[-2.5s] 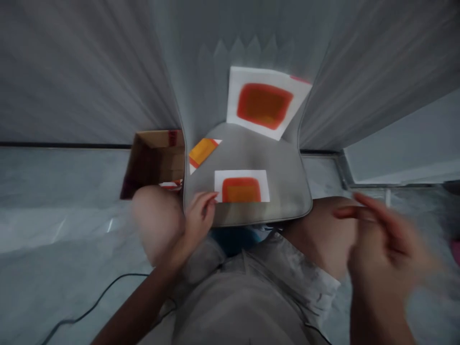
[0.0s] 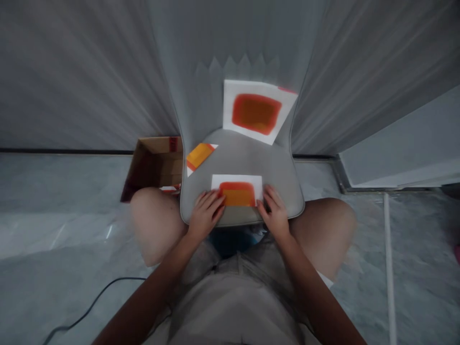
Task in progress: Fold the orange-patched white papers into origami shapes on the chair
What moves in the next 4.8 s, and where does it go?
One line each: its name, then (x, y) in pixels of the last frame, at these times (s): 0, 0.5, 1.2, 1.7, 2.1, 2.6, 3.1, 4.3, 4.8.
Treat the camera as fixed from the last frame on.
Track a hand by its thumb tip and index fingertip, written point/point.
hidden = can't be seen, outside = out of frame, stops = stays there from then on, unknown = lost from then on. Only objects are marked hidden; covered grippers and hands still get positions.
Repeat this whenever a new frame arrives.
folded rectangular white paper with orange patch: (237, 191) (236, 191) (236, 201) (236, 201) (237, 198) (239, 197) (239, 194) (241, 187) (241, 188)
left hand: (222, 206)/(226, 194) (223, 207)/(228, 198) (223, 220)/(228, 208) (220, 216)/(227, 208) (218, 210)/(225, 203) (221, 210)/(228, 203) (224, 211)/(229, 198) (233, 198)/(237, 187) (233, 200)/(236, 186)
right hand: (259, 201)/(259, 191) (251, 206)/(253, 192) (251, 220)/(247, 205) (254, 222)/(249, 208) (258, 214)/(251, 206) (260, 213)/(251, 205) (259, 208)/(253, 201) (251, 194)/(252, 182) (247, 195)/(253, 179)

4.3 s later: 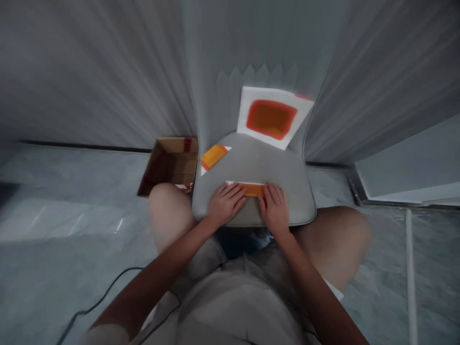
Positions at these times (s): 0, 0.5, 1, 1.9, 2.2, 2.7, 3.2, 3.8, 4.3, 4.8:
left hand: (243, 199)/(247, 189) (243, 202)/(246, 188) (243, 201)/(245, 188) (242, 201)/(246, 187) (242, 201)/(247, 186) (242, 201)/(246, 187) (242, 202)/(238, 184) (241, 206)/(242, 191) stops

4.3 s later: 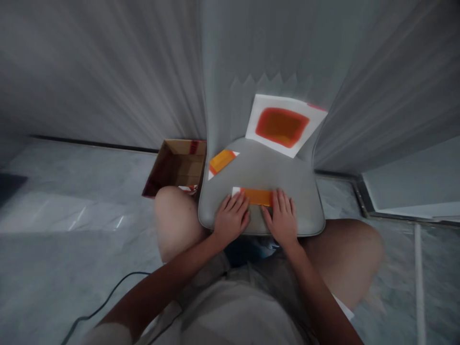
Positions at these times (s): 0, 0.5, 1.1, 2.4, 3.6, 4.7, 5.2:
left hand: (248, 212)/(250, 197) (247, 213)/(250, 198) (246, 212)/(249, 196) (272, 223)/(275, 204) (261, 229)/(267, 213) (243, 213)/(238, 192) (233, 208)/(236, 196)
right hand: (264, 207)/(275, 190) (249, 212)/(255, 196) (261, 214)/(272, 197) (271, 217)/(278, 199) (268, 216)/(278, 200) (268, 213)/(279, 199) (271, 199)/(279, 185)

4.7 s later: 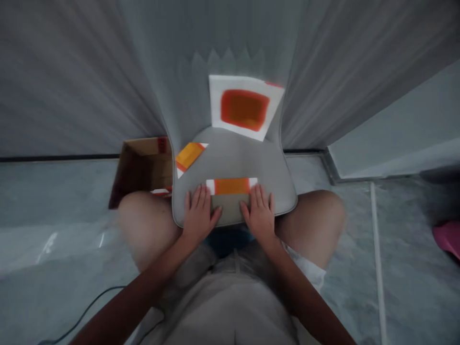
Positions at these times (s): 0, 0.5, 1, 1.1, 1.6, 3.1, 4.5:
folded rectangular white paper with orange patch: (232, 186) (232, 186) (231, 188) (231, 188) (230, 188) (227, 172) (228, 173)
left hand: (219, 207)/(210, 187) (207, 203)/(209, 191) (204, 206)/(207, 191) (204, 206)/(206, 191) (204, 206)/(207, 191) (214, 186)/(209, 170) (215, 184)/(218, 180)
right hand: (242, 201)/(252, 185) (243, 187)/(251, 172) (242, 184)/(245, 171) (242, 184)/(243, 170) (239, 186)/(241, 183) (245, 180)/(245, 169) (243, 177)/(244, 172)

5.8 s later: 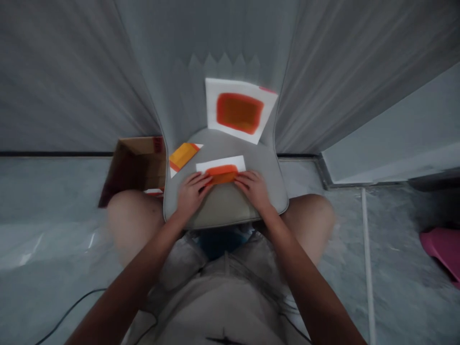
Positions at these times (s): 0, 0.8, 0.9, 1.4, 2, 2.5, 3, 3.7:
left hand: (212, 185)/(213, 176) (204, 189)/(209, 184) (204, 189)/(210, 186) (206, 186)/(209, 183) (222, 193)/(227, 179) (222, 193)/(222, 177) (221, 194)/(219, 176) (217, 193)/(193, 174)
right hand: (235, 181)/(233, 178) (233, 187)/(232, 184) (233, 188)/(230, 183) (232, 187)/(229, 182) (231, 173)/(230, 174) (228, 185)/(227, 175) (228, 187)/(229, 175) (230, 190)/(241, 175)

